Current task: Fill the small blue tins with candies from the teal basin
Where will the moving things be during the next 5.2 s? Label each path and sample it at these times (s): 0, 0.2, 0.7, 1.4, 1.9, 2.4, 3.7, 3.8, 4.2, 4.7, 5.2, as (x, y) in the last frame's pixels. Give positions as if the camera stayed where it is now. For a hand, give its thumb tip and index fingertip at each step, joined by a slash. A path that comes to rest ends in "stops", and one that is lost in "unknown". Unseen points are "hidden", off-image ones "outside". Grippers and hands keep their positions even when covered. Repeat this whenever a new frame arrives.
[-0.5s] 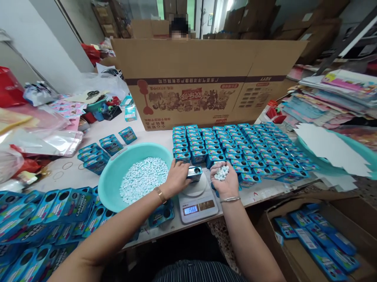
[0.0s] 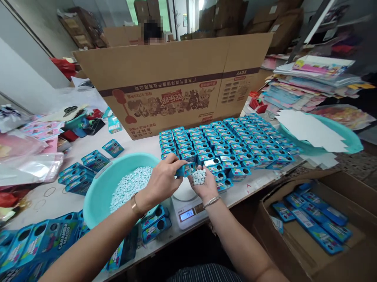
small blue tin: (184, 170) (182, 169) (183, 168) (168, 160) (121, 143) (114, 153) stops
small blue tin: (156, 230) (156, 230) (156, 230) (156, 230) (156, 230) (156, 230) (178, 193) (182, 182) (181, 181) stops
handful of pale blue candies: (202, 176) (199, 177) (200, 175) (200, 175) (211, 170) (212, 171) (221, 180) (221, 181) (218, 176) (216, 173) (206, 167)
left hand: (177, 175)/(186, 163) (175, 174)/(185, 164) (175, 173)/(184, 163) (173, 164)/(169, 155) (122, 144)/(118, 140) (117, 138)/(104, 133) (174, 198)/(171, 172) (179, 187)/(179, 162) (158, 184)/(119, 160) (170, 184)/(157, 164) (185, 184)/(182, 166)

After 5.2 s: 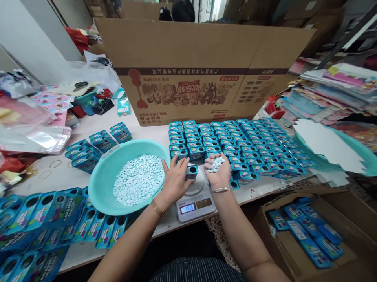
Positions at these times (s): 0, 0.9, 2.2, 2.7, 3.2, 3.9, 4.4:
handful of pale blue candies: (216, 164) (205, 159) (208, 161) (212, 161) (213, 163) (207, 162) (205, 161)
left hand: (191, 177)/(190, 159) (193, 170)/(200, 162) (181, 170)/(182, 173) (186, 166)/(187, 169) (170, 163)/(171, 160) (184, 173)/(186, 168) (196, 167)/(201, 161)
right hand: (218, 150)/(218, 157) (211, 145)/(208, 153) (211, 150)/(212, 154) (214, 149)/(215, 155) (215, 150)/(216, 156) (210, 149)/(211, 156) (208, 148)/(208, 155)

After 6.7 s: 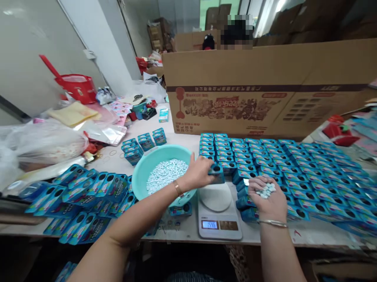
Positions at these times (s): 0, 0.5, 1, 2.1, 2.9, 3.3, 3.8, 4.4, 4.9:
small blue tin: (214, 173) (162, 138) (160, 140) stops
small blue tin: (180, 210) (180, 210) (180, 210) (203, 206) (214, 188) (214, 188) (217, 186) stops
handful of pale blue candies: (267, 190) (268, 192) (261, 191) (263, 202) (258, 190) (251, 184) (238, 178) stops
left hand: (217, 177)/(212, 171) (165, 138)/(164, 134) (183, 168)/(182, 152) (199, 211)/(209, 188) (205, 191)/(190, 158) (207, 194)/(198, 165) (219, 192)/(218, 176) (219, 187)/(222, 182) (216, 189)/(218, 180)
right hand: (263, 179)/(269, 183) (265, 182)/(271, 184) (259, 181)/(264, 184) (262, 187)/(266, 193) (259, 175)/(261, 182) (252, 170)/(255, 177) (242, 161)/(240, 170) stops

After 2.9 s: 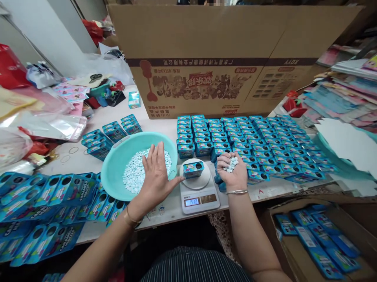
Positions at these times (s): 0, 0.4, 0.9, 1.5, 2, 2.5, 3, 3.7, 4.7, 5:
small blue tin: (193, 169) (193, 169) (195, 168) (196, 168) (196, 167) (193, 169) (196, 168) (202, 169) (145, 119) (145, 122)
handful of pale blue candies: (232, 164) (226, 160) (214, 156) (211, 157) (214, 156) (230, 160) (221, 161) (218, 162) (238, 166) (241, 166)
left hand: (183, 174)/(163, 144) (186, 177)/(174, 150) (197, 173)/(196, 158) (197, 168)/(200, 163) (195, 170)/(197, 162) (190, 170)/(190, 161) (198, 169)/(202, 166) (209, 165)/(210, 168) (145, 115)/(148, 111) (146, 118)/(149, 110)
right hand: (232, 151)/(234, 157) (227, 147)/(228, 153) (217, 140)/(216, 149) (218, 139)/(214, 149) (217, 141)/(216, 150) (231, 145)/(234, 152) (223, 145)/(224, 153) (220, 147)/(221, 156) (234, 156)/(241, 156) (238, 158)/(246, 158)

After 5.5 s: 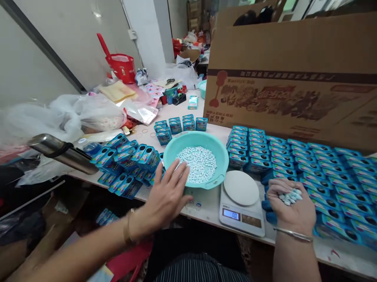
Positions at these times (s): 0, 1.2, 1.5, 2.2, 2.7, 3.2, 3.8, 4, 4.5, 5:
handful of pale blue candies: (290, 197) (314, 217) (315, 209) (285, 181) (273, 174) (285, 177) (309, 191) (304, 188) (274, 173) (287, 176)
left hand: (191, 195)/(194, 170) (245, 186)/(258, 163) (226, 166)/(212, 137) (249, 188)/(251, 166) (253, 185)/(255, 176) (255, 187)/(256, 171) (243, 182)/(243, 164) (243, 184)/(244, 166) (246, 184)/(250, 171) (245, 183)/(248, 169)
right hand: (291, 185)/(298, 187) (319, 202)/(322, 210) (319, 193)/(324, 203) (297, 166)/(293, 173) (287, 158)/(279, 169) (290, 162)/(291, 171) (317, 174)/(320, 186) (314, 170)/(313, 182) (289, 156)/(277, 168) (294, 160)/(291, 172)

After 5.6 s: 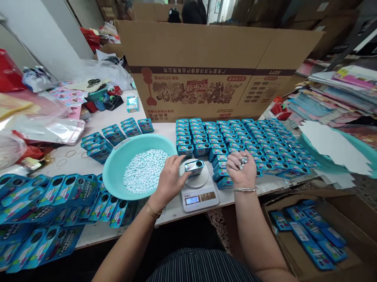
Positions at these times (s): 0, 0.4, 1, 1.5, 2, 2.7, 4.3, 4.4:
small blue tin: (194, 168) (196, 166) (205, 154) (207, 154) (198, 166) (198, 167) (127, 130) (127, 130)
handful of pale blue candies: (243, 162) (225, 157) (212, 156) (216, 157) (228, 158) (227, 156) (225, 161) hidden
left hand: (189, 170)/(187, 156) (199, 167)/(200, 157) (206, 156)/(208, 153) (210, 154)/(214, 153) (198, 163)/(202, 161) (196, 164)/(198, 165) (119, 155)/(92, 131) (121, 196)/(83, 183)
right hand: (243, 149)/(246, 158) (227, 143)/(227, 152) (215, 145)/(216, 150) (217, 149)/(220, 151) (231, 151)/(233, 152) (228, 148)/(231, 151) (223, 154)/(228, 151) unknown

